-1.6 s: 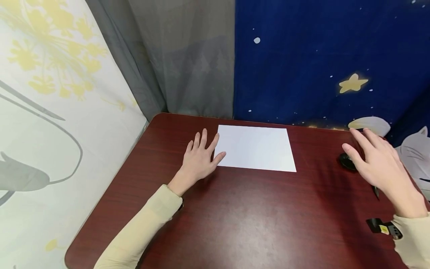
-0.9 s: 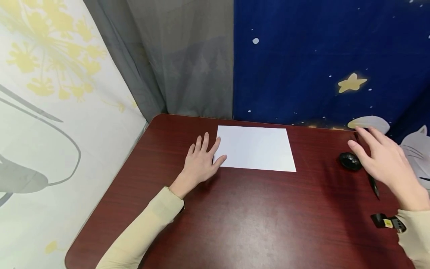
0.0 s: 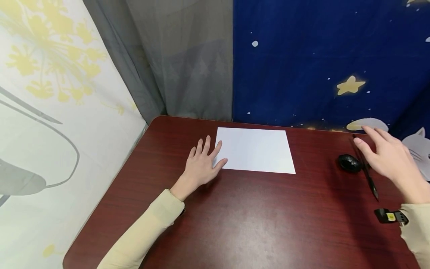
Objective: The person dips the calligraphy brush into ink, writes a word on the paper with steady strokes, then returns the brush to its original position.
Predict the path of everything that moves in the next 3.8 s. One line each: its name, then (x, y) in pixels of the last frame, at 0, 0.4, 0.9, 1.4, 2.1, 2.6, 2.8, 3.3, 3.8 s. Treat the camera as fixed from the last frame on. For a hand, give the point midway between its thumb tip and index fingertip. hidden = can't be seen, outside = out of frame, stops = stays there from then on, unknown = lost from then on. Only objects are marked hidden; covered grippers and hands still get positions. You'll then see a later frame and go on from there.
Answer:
right hand: (358, 129) (362, 129) (365, 127) (368, 128) (368, 128) (366, 130) (367, 131) (364, 134) (365, 137)

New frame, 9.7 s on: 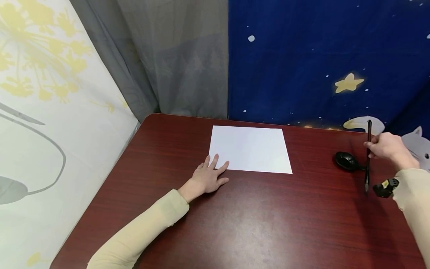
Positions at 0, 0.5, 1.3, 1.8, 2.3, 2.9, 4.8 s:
dark calligraphy brush: hidden hidden (381, 139) (387, 132) (392, 126) (389, 129) (379, 133)

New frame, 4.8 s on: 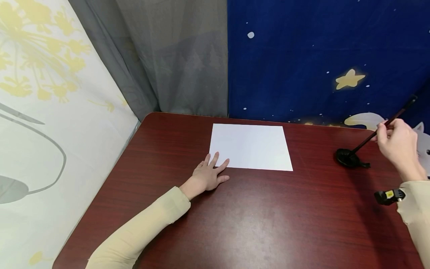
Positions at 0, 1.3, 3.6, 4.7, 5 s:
dark calligraphy brush: (380, 129) (383, 129) (390, 118) (389, 110) (386, 106)
right hand: (382, 124) (385, 126) (390, 116) (389, 106) (385, 103)

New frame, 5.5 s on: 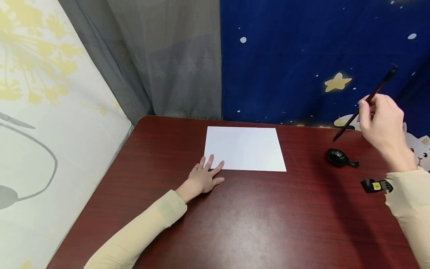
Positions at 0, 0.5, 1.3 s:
dark calligraphy brush: (364, 105) (359, 100) (352, 90)
right hand: (362, 101) (357, 97) (347, 88)

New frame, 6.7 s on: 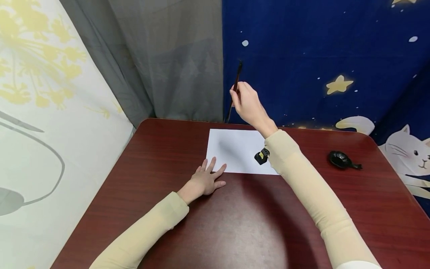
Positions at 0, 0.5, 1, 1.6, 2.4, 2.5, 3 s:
dark calligraphy brush: (234, 93) (229, 98) (225, 104) (223, 110) (221, 114) stops
right hand: (226, 91) (221, 97) (218, 103) (217, 108) (216, 112) stops

